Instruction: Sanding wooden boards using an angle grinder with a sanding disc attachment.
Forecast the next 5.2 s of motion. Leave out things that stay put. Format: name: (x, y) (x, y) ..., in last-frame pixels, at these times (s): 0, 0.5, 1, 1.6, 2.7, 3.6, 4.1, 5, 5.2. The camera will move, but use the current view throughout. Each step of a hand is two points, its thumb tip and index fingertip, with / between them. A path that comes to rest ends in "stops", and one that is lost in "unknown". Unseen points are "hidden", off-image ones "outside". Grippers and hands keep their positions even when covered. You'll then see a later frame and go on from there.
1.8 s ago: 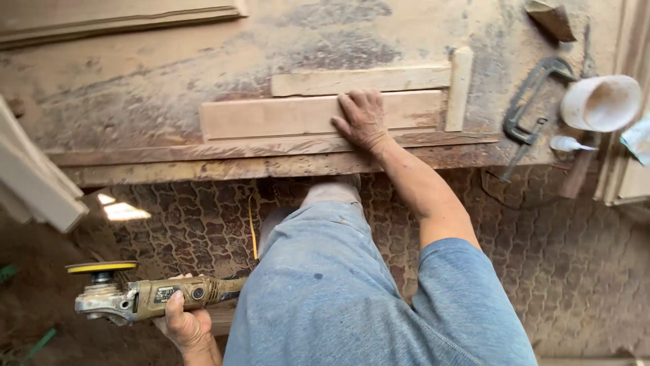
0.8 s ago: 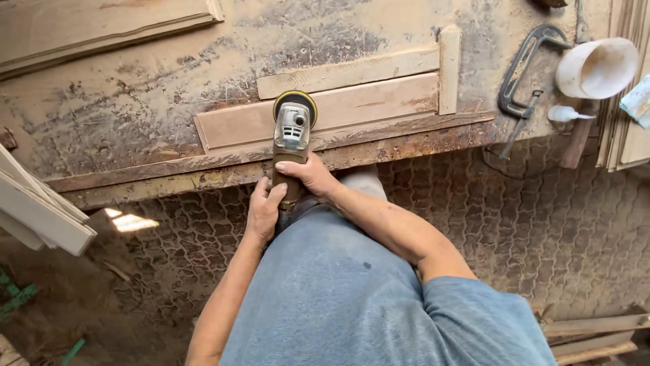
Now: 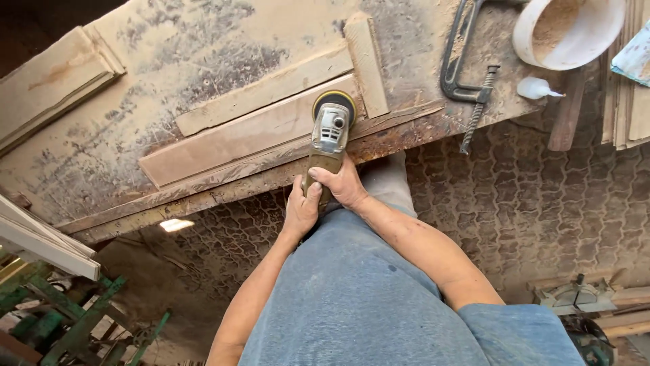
angle grinder with yellow sanding disc: (326, 156) (340, 149) (332, 153) (336, 149) (336, 135) (268, 159) (288, 155) (228, 169) (186, 192)
left hand: (319, 184)/(314, 180) (333, 178)/(327, 178) (327, 181)/(322, 178) (330, 176)/(324, 173) (329, 165)/(323, 161) (274, 186)/(270, 183) (288, 200)/(303, 210) (242, 209)/(257, 222) (209, 227)/(231, 233)
right hand: (311, 172)/(320, 152) (323, 166)/(333, 145) (315, 171)/(326, 146) (314, 165)/(328, 142) (320, 151)/(326, 138) (251, 179)/(264, 160) (272, 176)/(288, 159) (211, 195)/(217, 184) (167, 218)/(175, 207)

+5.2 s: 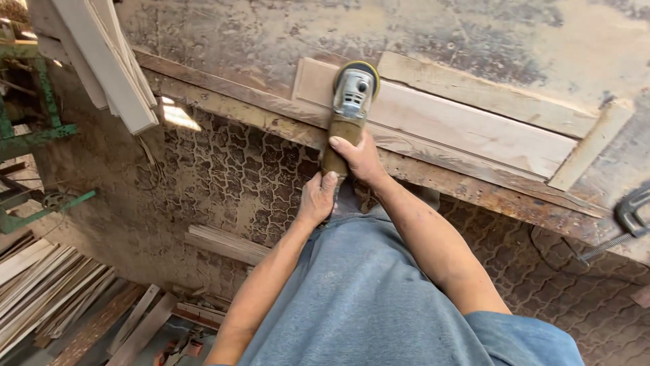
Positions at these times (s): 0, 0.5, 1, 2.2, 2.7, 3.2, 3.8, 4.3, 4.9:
angle grinder with yellow sanding disc: (346, 126) (325, 124) (489, 164) (319, 124) (473, 157) (490, 160) (289, 118) (384, 144) (490, 175)
left hand: (334, 171)/(336, 186) (315, 170)/(323, 192) (463, 202)/(431, 206) (308, 169)/(316, 190) (443, 193)/(417, 201) (456, 195)/(429, 195) (281, 161)/(296, 185) (363, 182)/(349, 202) (460, 207)/(432, 202)
right hand: (325, 140)/(332, 133) (306, 139)/(318, 131) (472, 166)/(471, 159) (302, 138)/(314, 128) (457, 164)/(462, 155) (472, 166)/(477, 151) (261, 133)/(276, 119) (364, 155)/(375, 146) (481, 177)/(483, 163)

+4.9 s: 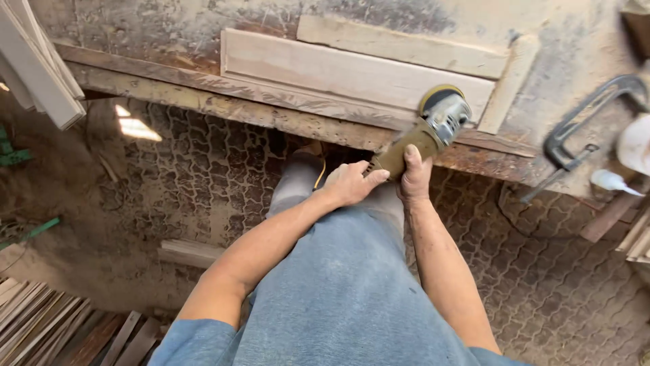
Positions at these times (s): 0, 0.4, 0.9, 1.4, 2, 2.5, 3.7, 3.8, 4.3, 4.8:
angle grinder with yellow sanding disc: (416, 142) (294, 128) (213, 119) (370, 141) (226, 116) (315, 102) (256, 176) (228, 192) (170, 234) (193, 235)
pale wooden board: (353, 78) (353, 78) (353, 78) (353, 78) (353, 78) (353, 78) (353, 78) (353, 78) (366, 39) (357, 4)
left hand: (386, 173)/(369, 176) (275, 169)/(274, 182) (210, 164)/(230, 190) (345, 183)/(331, 191) (235, 164)/(257, 178) (308, 151)/(303, 166) (286, 192)/(260, 173) (267, 200)/(227, 188) (199, 234)/(166, 222) (203, 231)/(191, 222)
right hand: (412, 147)/(414, 135) (280, 144)/(286, 135) (191, 136)/(210, 125) (350, 154)/(357, 148) (204, 135)/(212, 120) (289, 113)/(301, 103) (322, 173)/(313, 143) (369, 107)/(376, 77) (437, 69)/(469, 41) (434, 75)/(455, 78)

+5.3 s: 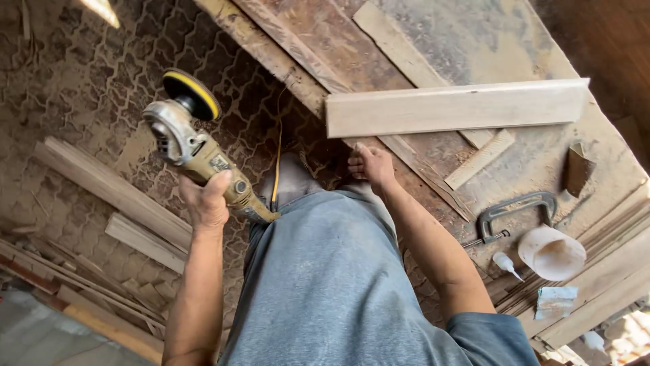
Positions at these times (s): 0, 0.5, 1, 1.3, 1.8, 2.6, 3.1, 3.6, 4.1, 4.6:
angle grinder with yellow sanding disc: (205, 161) (195, 121) (225, 159) (220, 148) (276, 122) (280, 105) (284, 108) (286, 111) (276, 124) (292, 123)
pale wooden board: (457, 108) (457, 108) (457, 108) (457, 108) (440, 94) (434, 87) (431, 84) (430, 78) (431, 67) (430, 66)
left hand: (242, 167)/(208, 146) (216, 121)/(194, 117) (236, 148)/(227, 162) (240, 147)/(227, 145) (270, 136)/(296, 137) (273, 113)/(297, 115) (277, 115)/(299, 116) (279, 120)/(304, 124) (285, 138)/(284, 116) (306, 139)/(288, 123)
right hand: (358, 144)/(357, 154) (245, 186)/(253, 152) (275, 201)/(279, 184) (345, 119)/(353, 86) (344, 121)/(363, 71) (357, 118)/(356, 66) (355, 114)/(356, 66) (360, 116)/(357, 64) (349, 103)/(359, 64) (349, 107)/(360, 68)

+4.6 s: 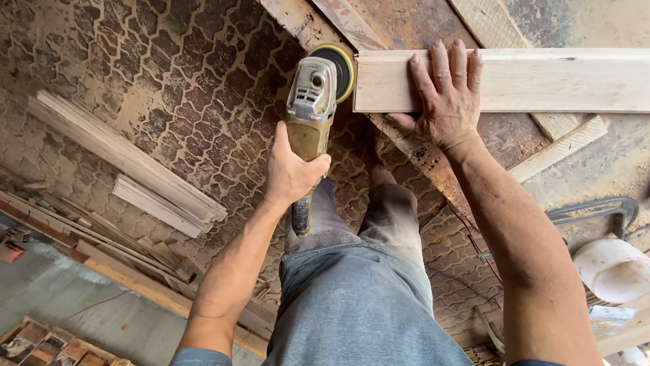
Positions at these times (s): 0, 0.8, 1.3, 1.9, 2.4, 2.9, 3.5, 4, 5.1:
angle grinder with yellow sanding disc: (308, 132) (298, 177) (215, 184) (215, 169) (443, 240) (505, 209) (478, 129) (447, 145) (453, 213)
pale wooden board: (518, 80) (542, 99) (567, 164) (567, 164) (538, 130) (449, 73) outside outside outside
left hand: (323, 156)/(303, 131) (313, 202)/(295, 174) (264, 209)/(212, 178) (260, 203)/(220, 163) (410, 158)/(427, 89) (339, 95)/(359, 56) outside outside outside
right hand: (386, 109)/(414, 54) (388, 117)/(419, 54) (261, 245)/(257, 192) (276, 218)/(284, 142) (395, 240)/(401, 204) (480, 202)/(474, 182) (461, 122)/(447, 122) (429, 138)/(438, 132) (431, 195)/(445, 203)

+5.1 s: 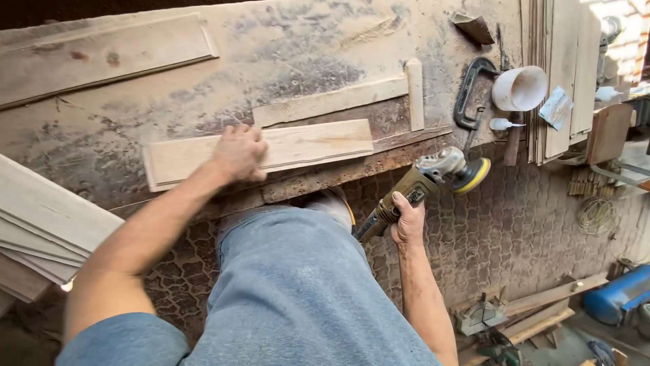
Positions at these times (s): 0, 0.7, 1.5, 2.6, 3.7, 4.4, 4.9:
angle grinder with yellow sanding disc: (413, 186) (448, 164) (291, 189) (397, 161) (316, 176) (289, 184) (355, 169)
pale wooden board: (262, 154) (329, 141) (339, 144) stops
left hand: (260, 174)/(256, 154) (329, 163)/(317, 153) (296, 253)/(283, 244) (391, 198)/(385, 213) (324, 217)/(326, 233) (304, 231)/(308, 242) (359, 210)/(357, 230)
right hand: (393, 194)/(405, 187) (434, 178)/(436, 170) (282, 205)/(274, 191) (392, 168)/(389, 159) (315, 190)/(312, 181) (287, 207)/(283, 198) (350, 187)/(348, 175)

